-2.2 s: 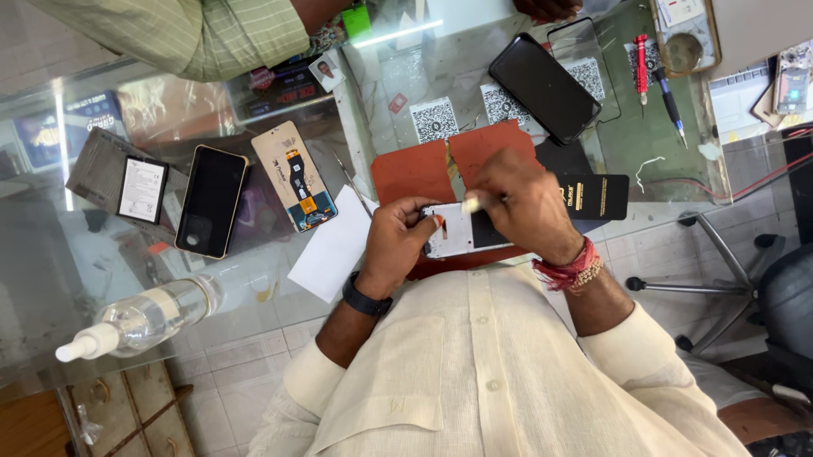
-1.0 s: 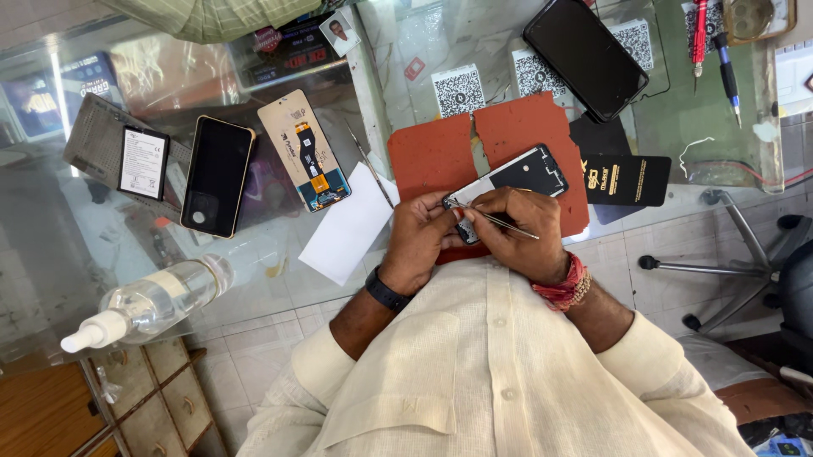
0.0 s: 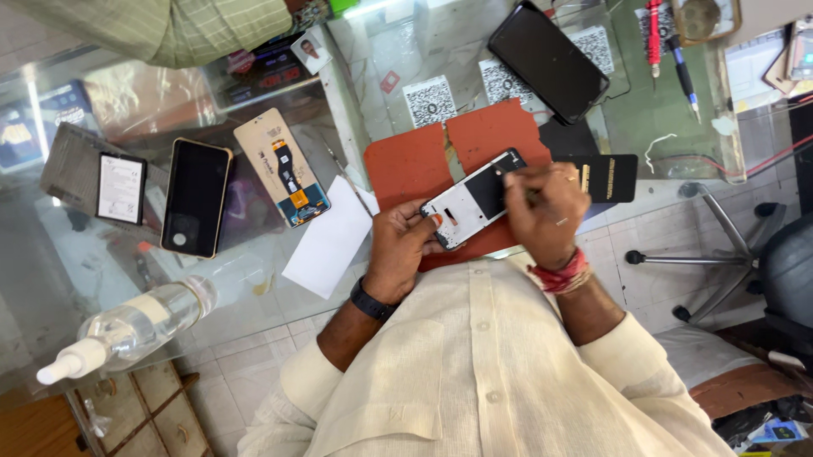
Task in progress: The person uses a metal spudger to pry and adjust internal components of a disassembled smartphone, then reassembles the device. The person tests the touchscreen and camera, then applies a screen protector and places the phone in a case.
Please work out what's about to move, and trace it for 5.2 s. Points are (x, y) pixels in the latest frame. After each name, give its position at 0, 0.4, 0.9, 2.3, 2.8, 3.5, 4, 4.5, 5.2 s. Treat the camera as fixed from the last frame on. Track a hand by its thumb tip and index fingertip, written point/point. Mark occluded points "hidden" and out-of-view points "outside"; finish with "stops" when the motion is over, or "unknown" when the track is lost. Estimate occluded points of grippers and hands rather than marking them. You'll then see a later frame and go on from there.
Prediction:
disassembled phone midframe: (474, 201) (475, 199) (475, 190) (394, 199) (336, 219) (274, 238) (275, 231) (283, 233) (283, 233)
metal tweezers: (531, 178) (556, 180) (474, 223) (622, 157) (504, 198) (428, 199) (512, 169) stops
smartphone with pale blue back: (549, 62) (549, 62) (549, 62) (549, 62) (549, 62) (549, 62) (551, 53) (574, 76) (571, 112)
black phone case: (549, 62) (549, 62) (549, 62) (549, 62) (549, 62) (549, 62) (551, 53) (574, 76) (571, 112)
left hand: (437, 218)/(444, 202) (437, 217)/(444, 199) (432, 220)/(436, 200) (404, 255)/(386, 243) (340, 272)/(325, 260) (290, 276)/(272, 267) (295, 266)/(283, 253) (489, 214)/(489, 179) (458, 201)/(447, 184)
right hand: (506, 176)/(518, 189) (515, 169)/(526, 180) (455, 233)/(454, 205) (530, 166)/(529, 128) (492, 178)/(488, 170) (464, 177)/(453, 171) (551, 103)/(606, 32) (618, 92)/(576, 85) (621, 134)/(560, 110)

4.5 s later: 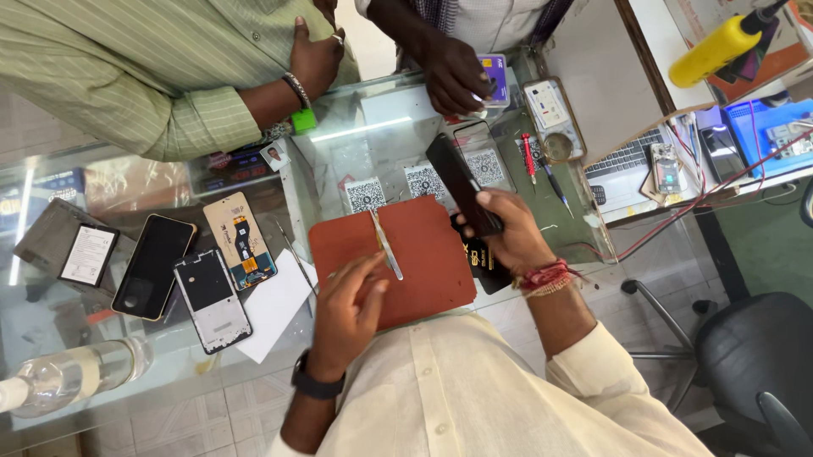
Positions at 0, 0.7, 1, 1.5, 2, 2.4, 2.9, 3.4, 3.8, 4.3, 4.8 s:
smartphone with pale blue back: (462, 185) (455, 210) (407, 275) (409, 232) (414, 233) (417, 236) (417, 237) (427, 232) (433, 227) (419, 228) (423, 232)
black phone case: (462, 185) (455, 210) (408, 275) (409, 232) (414, 233) (416, 236) (416, 237) (426, 232) (430, 228) (416, 229) (420, 233)
left hand: (383, 282)/(381, 254) (370, 276)/(360, 262) (330, 242)/(387, 242) (374, 250)/(393, 225) (380, 253)/(395, 227) (379, 246)/(387, 227) (384, 245)/(387, 231) (398, 250)/(395, 236) (401, 252)/(386, 214) (374, 229)/(366, 200) (381, 237)/(379, 210)
right hand: (480, 196)/(460, 191) (475, 223)/(441, 207) (438, 298)/(412, 237) (446, 247)/(446, 219) (441, 263)/(436, 252) (441, 257)/(438, 244) (444, 254)/(441, 238) (409, 277)/(448, 205) (407, 268)/(445, 212) (408, 269)/(439, 211) (412, 275)/(443, 216)

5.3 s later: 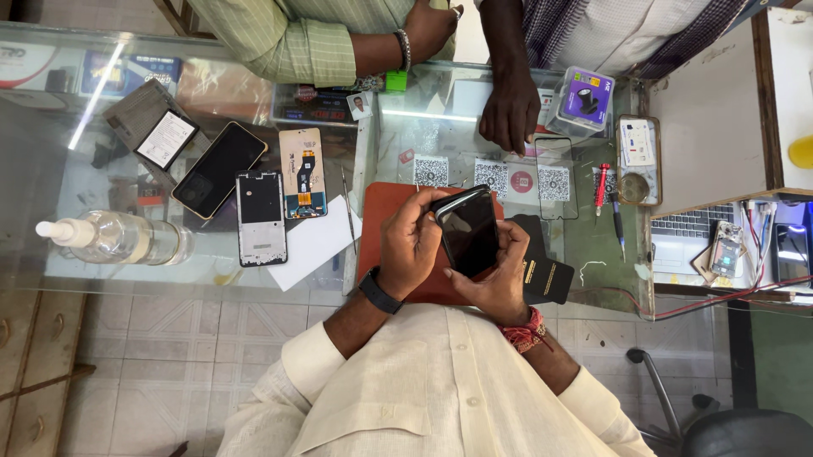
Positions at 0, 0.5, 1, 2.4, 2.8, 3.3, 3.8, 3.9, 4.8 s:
smartphone with pale blue back: (467, 231) (466, 236) (467, 246) (546, 240) (643, 226) (612, 229) (476, 229) (461, 232) (443, 233)
black phone case: (467, 228) (465, 237) (466, 241) (502, 230) (531, 198) (535, 189) stops
left hand: (431, 214)/(444, 196) (422, 227)/(446, 197) (435, 221)/(451, 203) (497, 211)/(508, 199) (506, 187)/(507, 170) (525, 222)/(521, 188) (458, 221)/(492, 227) (434, 222)/(480, 228) (426, 249)/(452, 226)
right hand: (448, 269)/(497, 222) (453, 272)/(496, 225) (467, 278)/(484, 213) (516, 261)/(553, 207) (723, 237)/(669, 180) (688, 224)/(626, 177) (490, 228)/(513, 185) (485, 229)/(506, 188) (457, 231)/(459, 225)

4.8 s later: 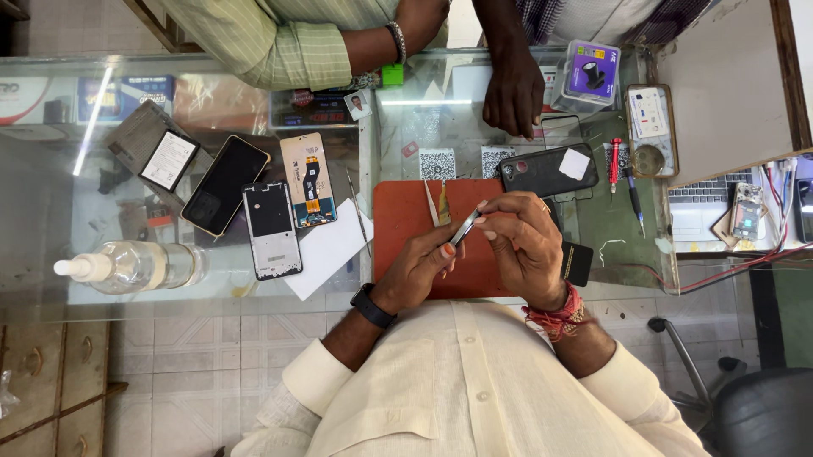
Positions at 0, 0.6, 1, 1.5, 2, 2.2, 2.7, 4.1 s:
smartphone with pale blue back: (465, 228) (468, 237) (469, 242) (472, 248) (461, 263) (459, 265) (465, 259) (430, 241)
left hand: (449, 246)/(471, 220) (457, 252)/(475, 228) (456, 259)/(478, 232) (461, 270)/(477, 233) (439, 265)/(478, 267) (437, 263)/(480, 264) (443, 268)/(484, 249) (388, 218)/(468, 213)
right hand: (479, 225)/(482, 220) (488, 223)/(491, 227) (490, 232)/(493, 233) (492, 236)/(500, 234) (481, 242)/(488, 242) (485, 240)/(488, 243) (486, 243)/(488, 246) (471, 252)/(468, 233)

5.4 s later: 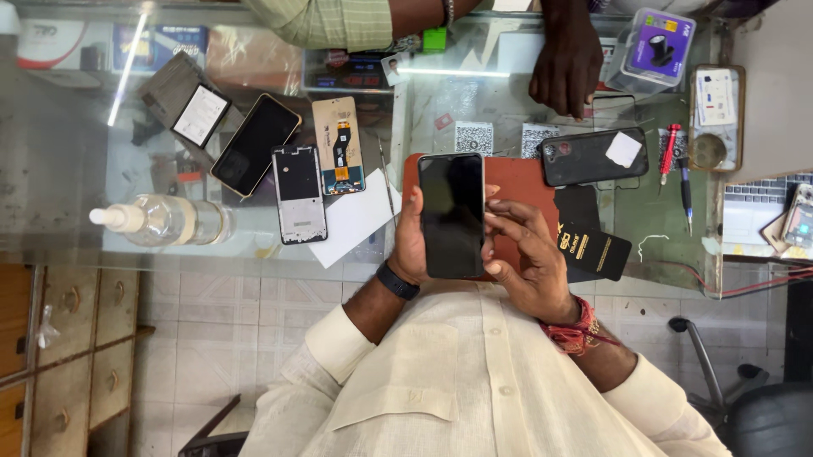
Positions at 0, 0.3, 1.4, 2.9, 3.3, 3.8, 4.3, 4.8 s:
smartphone with pale blue back: (452, 216) (454, 208) (520, 251) (450, 205) (460, 196) (452, 194) (445, 207) (451, 209)
left hand: (407, 186)/(489, 191) (408, 182)/(493, 179) (480, 234)/(542, 223) (417, 166)/(487, 184) (424, 157)/(496, 174) (414, 157)/(494, 172) (411, 168)/(492, 190) (412, 174)/(496, 189)
right hand: (484, 263)/(490, 216) (484, 263)/(491, 207) (567, 307)/(548, 244) (501, 253)/(483, 200) (510, 246)/(491, 196) (495, 273)/(488, 196) (470, 299)/(483, 218) (466, 301)/(492, 215)

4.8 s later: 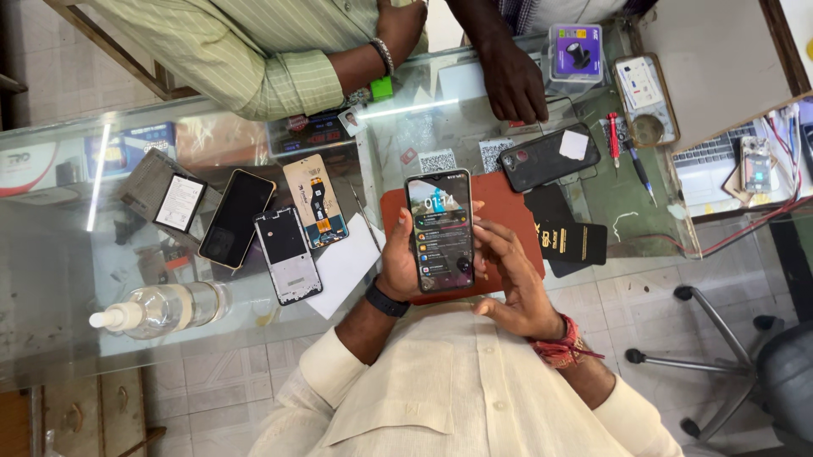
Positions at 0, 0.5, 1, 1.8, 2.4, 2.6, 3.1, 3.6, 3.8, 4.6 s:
smartphone with pale blue back: (441, 231) (445, 236) (452, 240) (459, 243) (449, 226) (445, 225) (437, 214) stops
left hand: (397, 208)/(477, 204) (405, 213)/(465, 211) (414, 218)/(469, 214) (423, 221)/(486, 222) (407, 201)/(477, 199) (405, 198)/(476, 198) (393, 192)/(464, 182) stops
right hand: (477, 314)/(479, 228) (493, 318)/(478, 233) (493, 315)/(486, 239) (490, 253)/(510, 187) (494, 279)/(513, 212) (490, 278)/(509, 215) (455, 334)/(447, 281) (457, 335)/(451, 282) (461, 332)/(461, 279) (466, 323)/(470, 268)

